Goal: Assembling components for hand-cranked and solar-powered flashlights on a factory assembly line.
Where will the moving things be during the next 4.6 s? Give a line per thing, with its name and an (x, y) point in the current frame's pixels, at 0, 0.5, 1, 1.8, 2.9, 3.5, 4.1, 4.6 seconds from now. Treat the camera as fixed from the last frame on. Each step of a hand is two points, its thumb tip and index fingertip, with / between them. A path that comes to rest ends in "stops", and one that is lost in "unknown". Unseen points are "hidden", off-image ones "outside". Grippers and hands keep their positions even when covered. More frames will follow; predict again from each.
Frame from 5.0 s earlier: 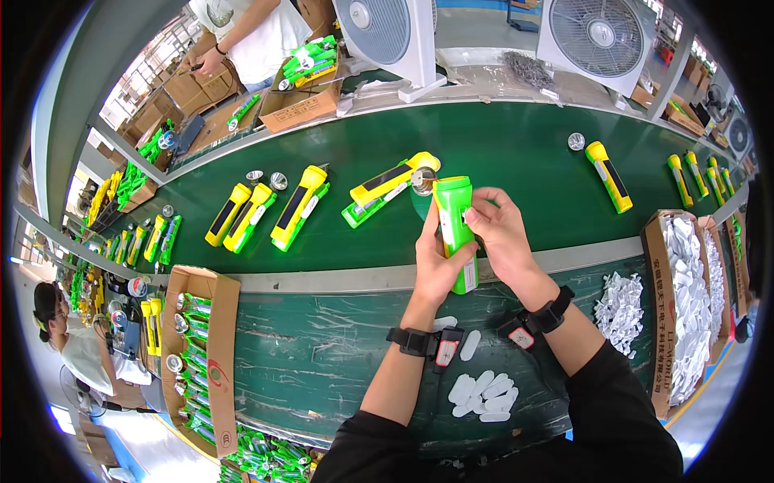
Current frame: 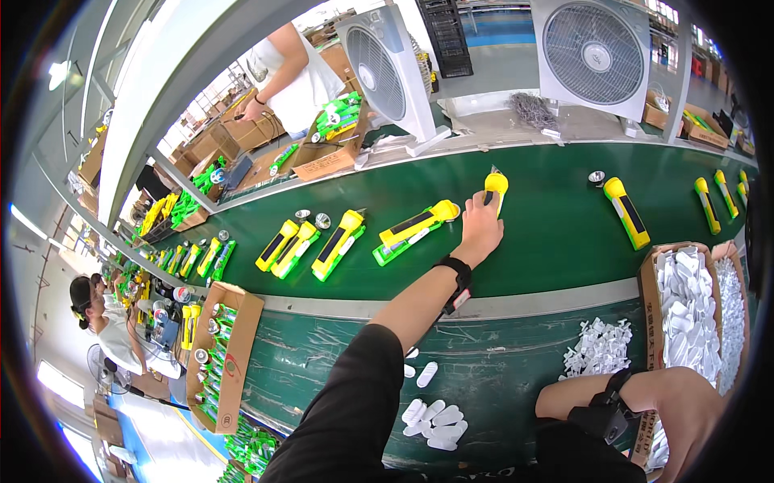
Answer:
yellow and green solar flashlight: (493, 197) (486, 212) stops
yellow and green solar flashlight: (415, 231) (421, 225) (400, 254) (417, 261) (413, 251) (406, 250) (407, 253) (396, 255)
left hand: (498, 221)/(494, 192) (430, 241)/(413, 222) (402, 231)/(411, 245) (413, 250)/(430, 251) (399, 252)/(417, 242) (391, 250)/(409, 238) (399, 246)/(415, 237) (401, 241)/(408, 240)

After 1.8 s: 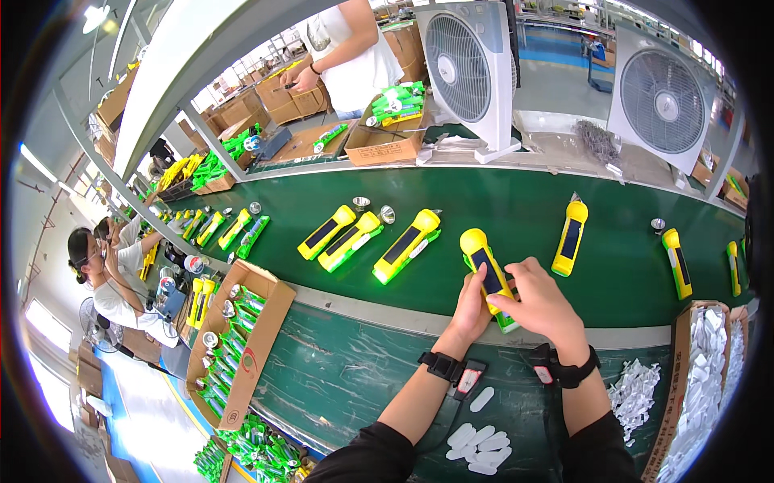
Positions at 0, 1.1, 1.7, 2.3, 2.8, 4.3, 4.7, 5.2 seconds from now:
yellow and green solar flashlight: (490, 278) (484, 265) (480, 264) (477, 266) (466, 267) (486, 272) stops
white oval plastic cover: (481, 398) (481, 398) (481, 398) (481, 398) (479, 397) (484, 267) (485, 267) (479, 271)
left hand: (481, 264)/(495, 268) (467, 264)/(484, 256) (459, 260)/(478, 250) (467, 256)/(482, 250) (474, 254)/(477, 252) (516, 284)/(494, 255) stops
right hand: (494, 301)/(513, 272) (505, 283)/(502, 262) (503, 277)/(497, 265) (499, 294)/(493, 278) (491, 397)/(484, 375) (493, 267)/(496, 263) (491, 267)/(497, 263) (485, 272)/(493, 273)

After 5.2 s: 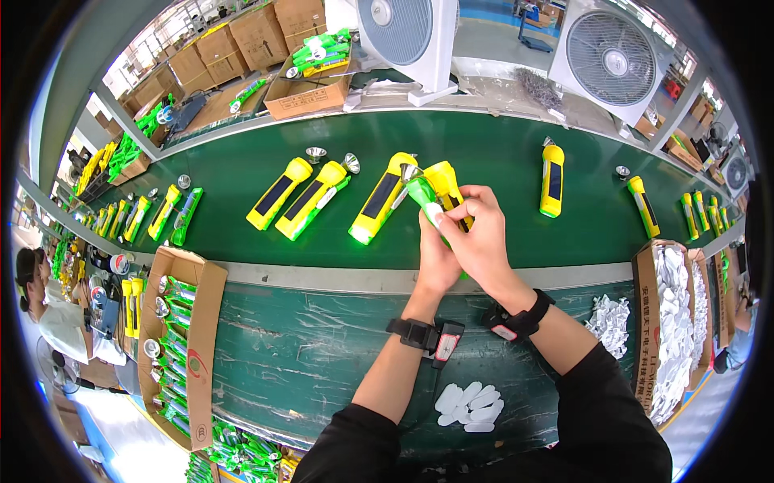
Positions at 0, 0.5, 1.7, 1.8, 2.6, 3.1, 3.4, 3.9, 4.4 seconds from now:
yellow and green solar flashlight: (551, 180) (551, 180) (551, 180) (551, 180) (577, 182) (589, 187) stops
yellow and green solar flashlight: (445, 211) (437, 216) (468, 250) (466, 244) (454, 236) (457, 234) (459, 237) (461, 237) (468, 237)
white oval plastic cover: (434, 215) (413, 201) hidden hidden (454, 219) (465, 218) (468, 223) (473, 223) (461, 221)
small white switch button: hidden hidden hidden hidden hidden hidden (593, 315) (562, 263) (474, 223)
left hand: (475, 226)/(451, 196) (422, 207)/(441, 198) (479, 258)/(489, 239) (482, 247)/(486, 221) (449, 226)/(466, 220) (462, 228)/(463, 217) (466, 230)/(463, 213) (478, 238)/(470, 219) (483, 242)/(476, 212)
right hand: (440, 216)/(449, 216) (455, 235)/(460, 220) (485, 200)/(473, 215) (516, 181)/(525, 183) (572, 213)/(587, 184) (597, 305)/(597, 297) (596, 314)/(595, 310) (562, 264)/(565, 261) (475, 223)/(479, 220)

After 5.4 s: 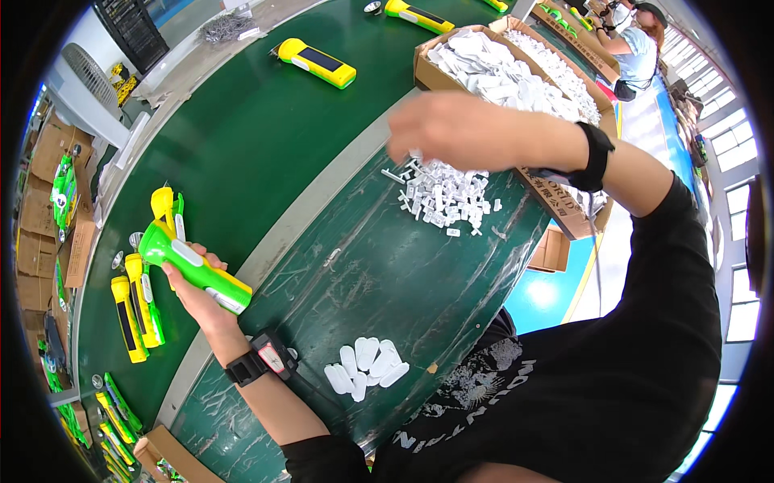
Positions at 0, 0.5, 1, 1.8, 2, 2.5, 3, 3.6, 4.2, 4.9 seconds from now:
yellow and green solar flashlight: (196, 267) (198, 273) (189, 267) (206, 259) (220, 263) (176, 251) (170, 284) (174, 290) (245, 58) (248, 78)
white oval plastic cover: (187, 252) (187, 250) (191, 236) hidden hidden hidden hidden hidden hidden hidden
left hand: (167, 262)/(184, 241) (164, 260)/(188, 239) (169, 246)/(191, 226) (212, 225)/(222, 212) (226, 231)/(241, 220) (204, 231)/(205, 208) (185, 252)/(202, 219) (192, 246)/(206, 225) (194, 257)/(215, 218) (177, 272)/(177, 265)
right hand: (422, 159)/(407, 153) (439, 202)/(439, 196) (419, 174)/(412, 168) unknown

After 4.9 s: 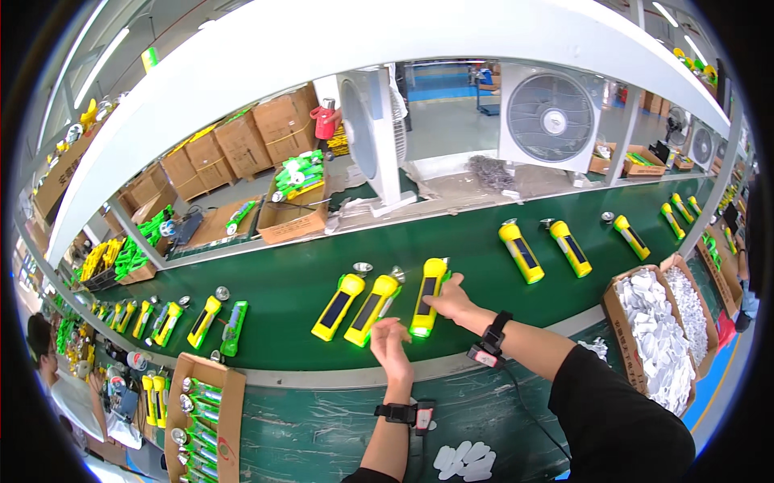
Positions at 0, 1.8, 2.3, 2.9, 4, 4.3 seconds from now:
yellow and green solar flashlight: (428, 296) (425, 317) (419, 327) (411, 326) (413, 327) (419, 323)
left hand: (393, 325)/(394, 321) (417, 317)/(432, 301) (437, 323)/(442, 310) (426, 318)/(433, 307) (428, 319)/(431, 307) (424, 322)/(428, 313)
right hand: (425, 298)/(452, 281) (449, 336)/(448, 316) (451, 347)/(451, 327) (464, 474)/(446, 458) (481, 415)/(481, 414) (472, 432)/(471, 428)

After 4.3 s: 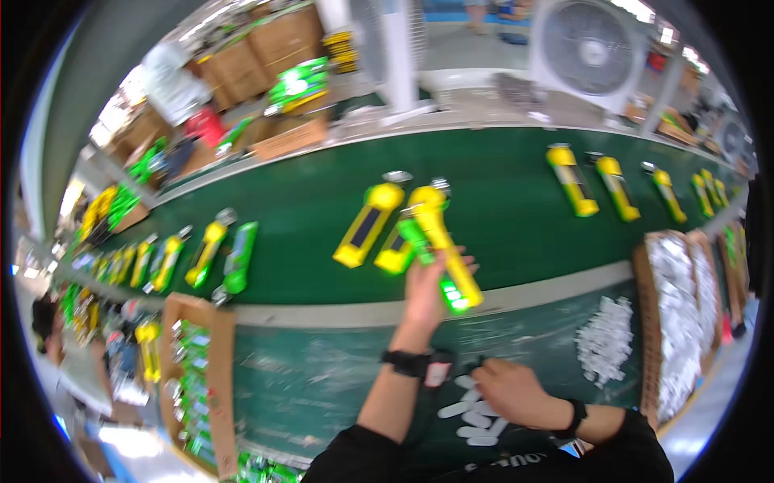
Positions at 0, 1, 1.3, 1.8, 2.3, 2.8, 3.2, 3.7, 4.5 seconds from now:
yellow and green solar flashlight: (441, 256) (448, 253) (445, 253) (454, 249) (454, 256) (459, 256) (450, 254) (442, 257) (453, 265)
white oval plastic cover: hidden (504, 342) (501, 296) (473, 233) (464, 241) (454, 247) (443, 256) (429, 257) (438, 272)
left hand: (443, 251)/(447, 240) (458, 252)/(453, 232) (435, 246)/(460, 243) (449, 241)/(457, 234) (448, 248)/(455, 237) (481, 276)/(456, 233) (477, 275)/(452, 235) (462, 277)/(448, 241) (415, 251)/(451, 231)
right hand: (485, 388)/(485, 383) (505, 344)/(507, 333) (506, 297)/(494, 279) (484, 231)/(485, 231) (473, 243)/(476, 242) (463, 252)/(470, 247) (457, 258)/(465, 255) (457, 252)/(463, 228) (455, 263)/(464, 231)

